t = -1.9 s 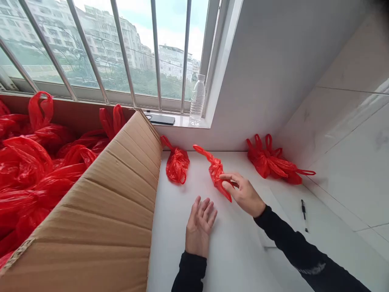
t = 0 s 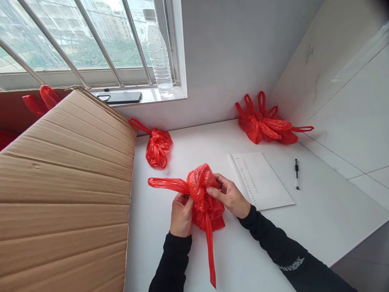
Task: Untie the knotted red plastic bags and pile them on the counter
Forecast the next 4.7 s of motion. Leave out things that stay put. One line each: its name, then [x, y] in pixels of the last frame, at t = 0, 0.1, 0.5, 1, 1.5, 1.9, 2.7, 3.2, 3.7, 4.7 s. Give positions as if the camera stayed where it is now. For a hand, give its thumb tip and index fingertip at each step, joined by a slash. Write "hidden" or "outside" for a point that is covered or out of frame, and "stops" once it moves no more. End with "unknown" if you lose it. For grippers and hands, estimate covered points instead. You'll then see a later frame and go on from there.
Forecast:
knotted red plastic bag: [204, 197] [205, 197] [198, 191] [191, 187] [195, 187] [192, 186] [194, 189] [195, 188] [197, 186] [198, 186]
left hand: [199, 193]/[197, 190] [199, 192]/[197, 189] [194, 193]/[190, 187] [186, 189]/[183, 185] [194, 193]/[187, 185] [191, 193]/[183, 184] [191, 192]/[185, 186] [190, 190]/[186, 186] [196, 193]/[188, 179] [194, 194]/[184, 178]
right hand: [209, 189]/[205, 179] [211, 187]/[206, 183] [211, 187]/[204, 176] [207, 194]/[203, 183] [211, 186]/[207, 184] [209, 192]/[203, 183] [207, 195]/[203, 188] [205, 199]/[202, 186] [205, 202]/[201, 181] [207, 196]/[202, 181]

